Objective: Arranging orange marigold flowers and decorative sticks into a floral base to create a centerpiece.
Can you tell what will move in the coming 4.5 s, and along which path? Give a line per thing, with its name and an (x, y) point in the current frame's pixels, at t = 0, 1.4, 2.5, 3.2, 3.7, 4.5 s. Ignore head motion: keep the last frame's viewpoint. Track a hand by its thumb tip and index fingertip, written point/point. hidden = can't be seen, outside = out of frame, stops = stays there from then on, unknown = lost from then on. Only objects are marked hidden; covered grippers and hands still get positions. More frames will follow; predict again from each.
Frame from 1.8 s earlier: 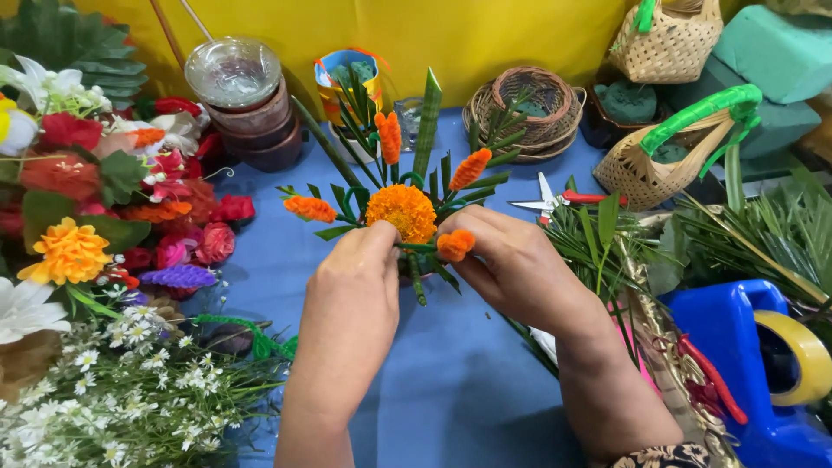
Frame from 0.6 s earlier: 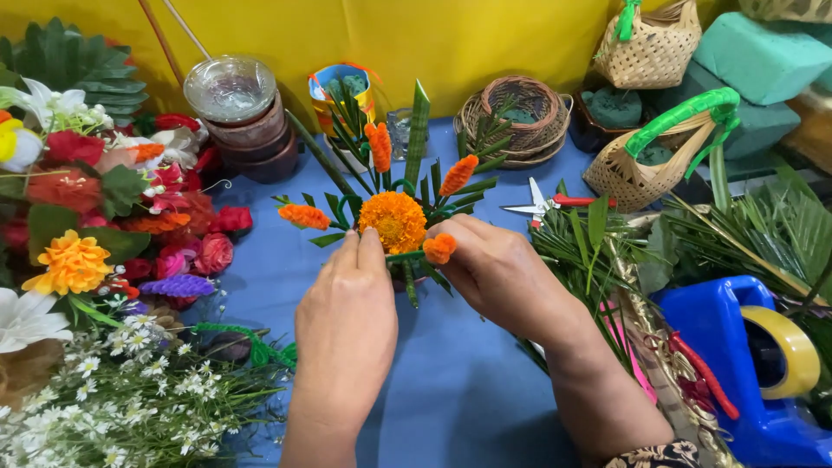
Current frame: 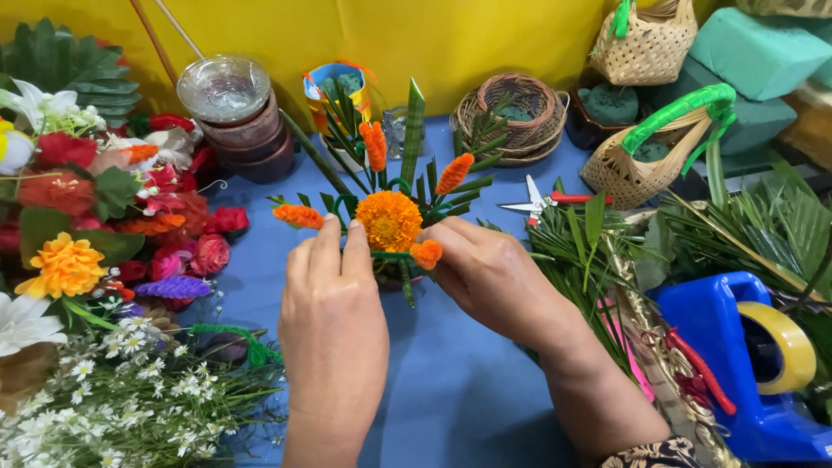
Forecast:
orange pipe-cleaner flower with green stem: (425, 254) (418, 245) (424, 238) (396, 229) (388, 234) (383, 228)
left hand: (348, 276)/(353, 225) (359, 272)/(368, 282) (370, 279)/(368, 293) (398, 244)/(386, 259) (393, 250)/(384, 264) (388, 245)/(382, 267)
right hand: (429, 258)/(428, 255) (431, 251)/(425, 253) (436, 249)/(436, 255) (448, 229)/(429, 217) (445, 240)/(441, 233) (442, 248)/(441, 246)

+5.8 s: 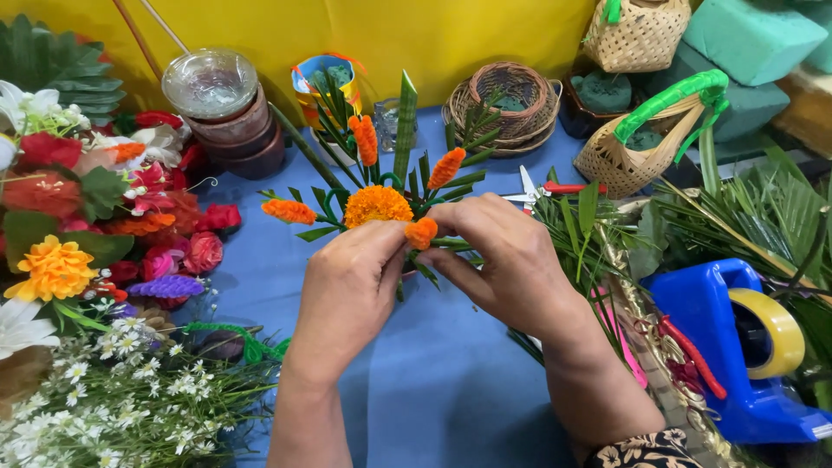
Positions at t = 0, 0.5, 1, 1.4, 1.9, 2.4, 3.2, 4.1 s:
orange pipe-cleaner flower with green stem: (420, 233) (426, 240) (435, 253) (437, 260) (438, 257) (440, 249) (443, 262) (449, 248)
left hand: (402, 240)/(414, 251) (408, 247)/(418, 261) (353, 236)/(361, 210) (367, 247)/(367, 207) (354, 258)/(361, 200) (324, 270)/(354, 200) (363, 270)/(360, 254) (381, 274)/(392, 287)
right hand: (420, 248)/(418, 226) (424, 245)/(418, 239) (435, 256)/(424, 243) (434, 258)/(419, 247) (432, 257)/(421, 252) (429, 250)/(428, 252) (424, 250)/(415, 250) (428, 248)/(428, 256)

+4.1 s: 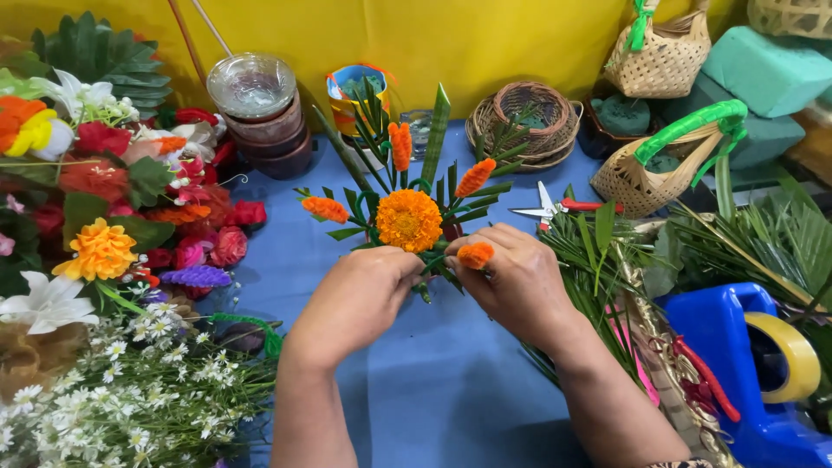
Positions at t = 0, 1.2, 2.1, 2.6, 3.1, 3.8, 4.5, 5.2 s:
orange pipe-cleaner flower with green stem: (474, 255) (465, 262) (464, 267) (458, 271) (477, 271) (466, 277) (488, 257) (500, 253)
left hand: (405, 276)/(416, 290) (412, 276)/(418, 287) (417, 269)/(403, 290) (412, 272)/(410, 290) (402, 267)/(413, 259) (372, 266)/(369, 287) (275, 214)/(268, 186) (357, 251)/(353, 235)
right hand: (455, 253)/(455, 261) (452, 257)/(445, 260) (476, 256)/(466, 243) (475, 252)/(469, 258) (455, 275)/(444, 258) (461, 267)/(450, 271) (477, 250)/(470, 261) (475, 251)/(473, 254)

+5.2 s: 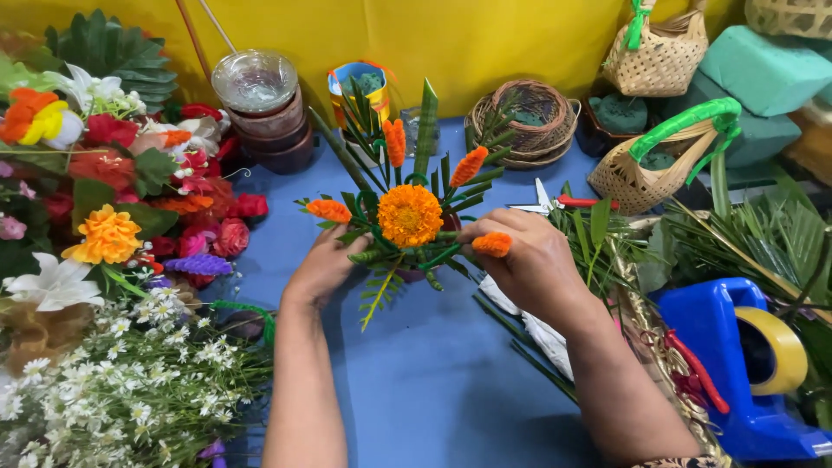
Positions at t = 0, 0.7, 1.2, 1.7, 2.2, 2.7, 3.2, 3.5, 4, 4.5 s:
orange pipe-cleaner flower with green stem: (491, 244) (505, 248) (505, 254) (503, 268) (508, 259) stops
white cloth: (536, 325) (536, 325) (536, 325) (536, 325) (536, 325) (536, 325) (536, 325) (536, 325) (520, 303) (520, 296)
left hand: (355, 243)/(353, 229) (375, 244)/(378, 225) (372, 247)/(381, 234) (371, 246)/(383, 241) (374, 241)/(390, 247) (373, 245)/(385, 239) (371, 246)/(377, 233) (366, 250)/(372, 232) stops
right hand: (467, 242)/(465, 244) (475, 247)/(471, 243) (471, 248)/(467, 246) (470, 252)/(469, 253) (473, 251)/(473, 253) (474, 254)/(473, 245) (546, 236)/(533, 203) (548, 295)/(542, 281) (544, 343)/(528, 319) (531, 343)/(526, 317)

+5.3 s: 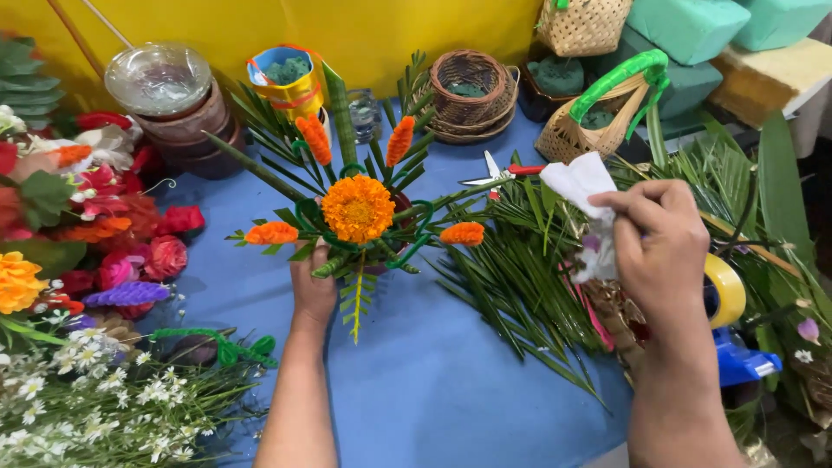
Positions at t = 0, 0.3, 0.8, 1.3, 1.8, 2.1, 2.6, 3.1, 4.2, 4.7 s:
potted marigold arrangement: (359, 216) (363, 216) (365, 214) (368, 209) (374, 211) (379, 221) (375, 224) stops
orange pipe-cleaner flower with green stem: (462, 234) (462, 234) (462, 234) (462, 234) (473, 233) (478, 247) stops
white cloth: (589, 208) (606, 181) (603, 234) stops
left hand: (321, 242)/(327, 256) (325, 239)/(324, 208) (321, 243)/(318, 223) (324, 240)/(317, 217) (326, 240)/(325, 218) (332, 245)/(334, 228) (326, 252)/(333, 238) (329, 252)/(335, 235) (324, 259)/(319, 236) (350, 346)/(331, 307)
right hand: (629, 216)/(597, 197) (624, 210)/(616, 196) (597, 203)/(594, 187) (432, 322)/(432, 288) (409, 270)/(421, 227) (379, 276)/(395, 264) (387, 280)/(401, 265) (379, 275)/(393, 265) (387, 278)/(403, 259) (390, 278)/(394, 257)

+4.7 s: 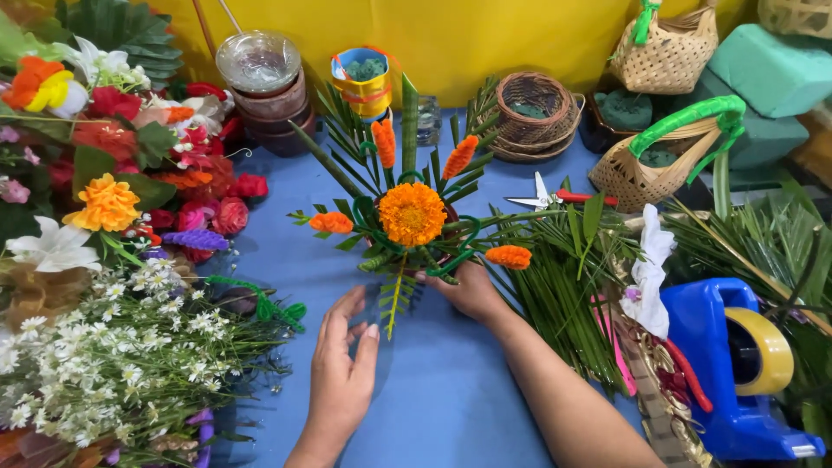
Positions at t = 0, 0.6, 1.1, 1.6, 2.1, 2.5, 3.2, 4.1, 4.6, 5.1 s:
white lily with brown ribbon: (53, 246) (53, 246) (53, 246) (53, 246) (109, 281) (113, 283) (113, 283) hidden hidden hidden
white lily with pale green sprigs: (101, 66) (101, 66) (101, 66) (101, 66) (101, 66) (101, 66) (101, 66) (83, 54) (50, 39) (83, 59)
orange pipe-cleaner flower bud: (179, 114) (179, 114) (179, 114) (179, 114) (179, 114) (179, 114) (179, 114) (179, 114) (153, 54) (194, 111)
left hand: (371, 327)/(360, 288) (396, 362)/(398, 320) (235, 428)/outside (73, 281)/(28, 226) (93, 310)/(85, 271) (186, 193)/(165, 120) (162, 125)/(156, 127) (170, 122)/(180, 123) (147, 62)/(142, 64) (154, 119)/(160, 121)
right hand: (419, 276)/(427, 258) (418, 275)/(426, 261) (418, 277)/(431, 275) (421, 277)/(426, 266) (423, 278)/(427, 269) (422, 280)/(427, 264) (423, 282)/(424, 263) (417, 279)/(419, 265) (416, 279)/(417, 259) (415, 278)/(417, 254)

